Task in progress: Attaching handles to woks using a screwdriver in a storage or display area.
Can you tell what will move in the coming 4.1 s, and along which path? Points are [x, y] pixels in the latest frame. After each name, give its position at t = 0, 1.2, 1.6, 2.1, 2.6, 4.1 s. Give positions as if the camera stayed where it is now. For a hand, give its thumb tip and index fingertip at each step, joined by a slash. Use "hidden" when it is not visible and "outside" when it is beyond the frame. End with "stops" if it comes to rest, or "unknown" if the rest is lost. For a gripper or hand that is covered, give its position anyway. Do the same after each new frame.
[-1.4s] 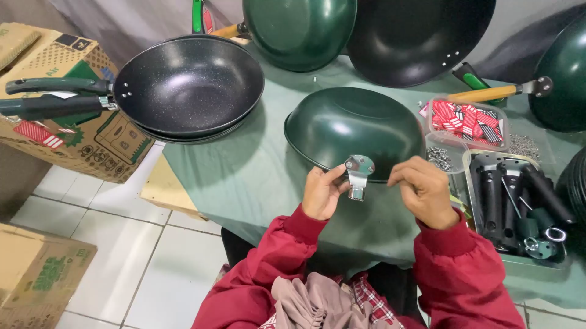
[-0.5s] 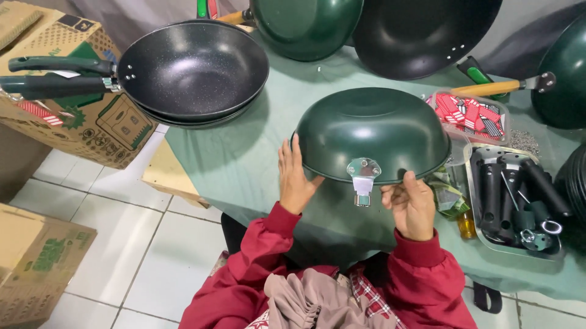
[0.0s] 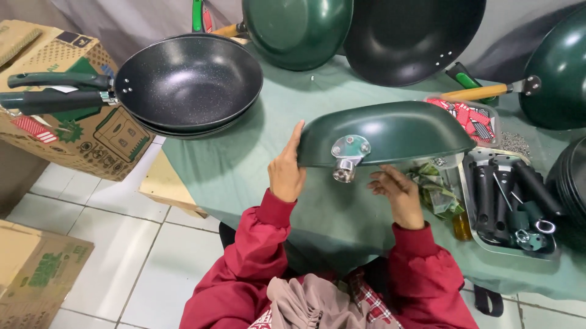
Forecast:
green wok with black interior and metal bracket: [385, 135] [351, 137] stops
left hand: [293, 158]/[302, 120] [305, 170]/[306, 172] [304, 156]/[293, 155] [388, 165]/[400, 156] [446, 202]/[462, 193] [429, 208]/[440, 206]
right hand: [382, 177]/[381, 167] [405, 172]/[398, 162] [407, 168]/[398, 157] [437, 172]/[432, 161] [462, 223]/[458, 206] [455, 251]/[459, 236]

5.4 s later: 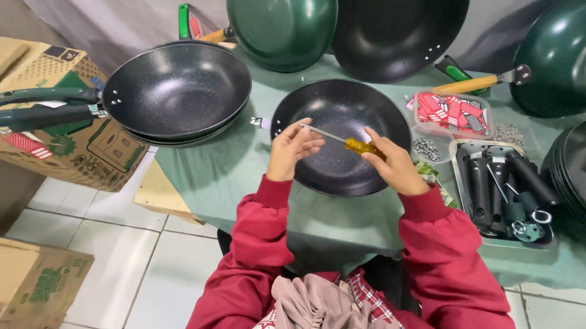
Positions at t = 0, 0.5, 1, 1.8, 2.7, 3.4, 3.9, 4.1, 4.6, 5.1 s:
yellow-handled screwdriver: [350, 143] [328, 123] [318, 120] [315, 121] [312, 117] [314, 117] [314, 118] [314, 116] [321, 118] [323, 119]
left hand: [307, 128]/[310, 120] [269, 142]/[274, 134] [274, 130]/[272, 128] [275, 128]/[272, 125] [276, 129]/[274, 125] [274, 127]/[272, 124] [275, 128]/[273, 125] [274, 128]/[273, 125] [275, 118]/[274, 118] [276, 119]/[276, 116]
right hand: [364, 154]/[367, 129] [343, 133]/[342, 121] [332, 130]/[330, 118] [335, 132]/[333, 117] [335, 122]/[332, 112] [345, 124]/[344, 104] [349, 112]/[344, 113] [349, 120]/[348, 105] [357, 125]/[356, 113] [361, 124]/[358, 115]

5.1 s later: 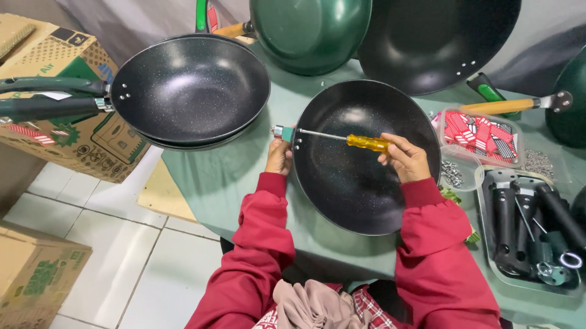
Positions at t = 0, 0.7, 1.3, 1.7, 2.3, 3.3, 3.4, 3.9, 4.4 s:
green wok with black interior and metal bracket: [366, 157] [367, 157] [369, 157] [369, 158] [370, 158] [369, 155] [369, 156] [374, 149] [382, 136]
left hand: [297, 133]/[296, 129] [297, 134]/[297, 125] [296, 135]/[297, 127] [296, 136]/[298, 128] [295, 136]/[297, 128] [303, 150]/[300, 133] [303, 147]/[297, 137] [306, 143]/[301, 127] [306, 138]/[296, 118]
right hand: [388, 147]/[385, 135] [390, 148]/[388, 131] [393, 147]/[388, 134] [395, 147]/[397, 131] [397, 149]/[395, 138] [388, 153]/[390, 138] [387, 152]/[390, 138] [392, 148]/[394, 134] [388, 149]/[395, 131]

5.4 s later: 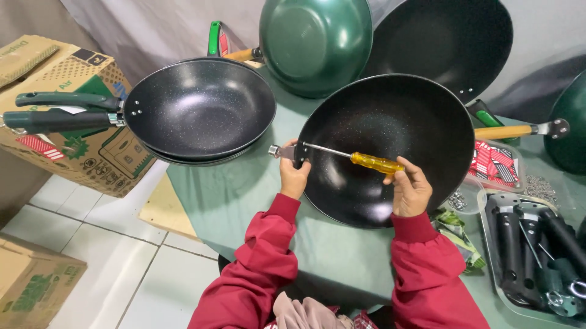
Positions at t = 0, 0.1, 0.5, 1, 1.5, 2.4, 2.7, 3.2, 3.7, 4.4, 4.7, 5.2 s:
green wok with black interior and metal bracket: [385, 151] [385, 150] [385, 150] [402, 153] stops
yellow-handled screwdriver: [354, 157] [354, 158] [354, 156] [370, 151] [370, 152] stops
left hand: [309, 160]/[299, 141] [308, 160]/[298, 141] [308, 159]/[298, 139] [324, 152]/[316, 132] [325, 153]/[316, 132] [322, 155]/[314, 134] stops
right hand: [398, 172]/[402, 158] [396, 171]/[399, 159] [397, 171]/[400, 155] [417, 168]/[418, 152] [415, 166]/[417, 155] [411, 173]/[419, 156] [409, 172]/[414, 160] [408, 172]/[411, 161] [411, 173]/[415, 161] [413, 173]/[420, 158] [413, 174]/[426, 158] [416, 174]/[421, 161]

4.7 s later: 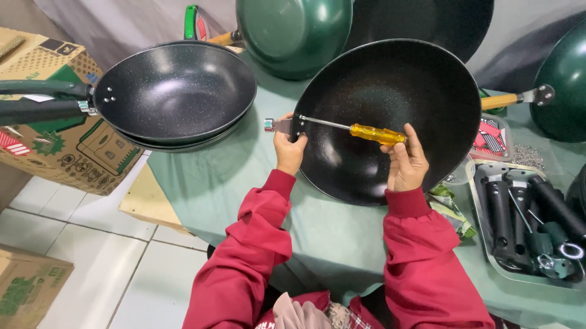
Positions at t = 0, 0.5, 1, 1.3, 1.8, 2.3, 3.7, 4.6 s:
right hand: [398, 145]/[410, 127] [401, 144]/[405, 130] [407, 145]/[413, 127] [405, 144]/[408, 131] [400, 144]/[408, 127] [401, 142]/[399, 137] [403, 144]/[407, 128] [397, 146]/[405, 129]

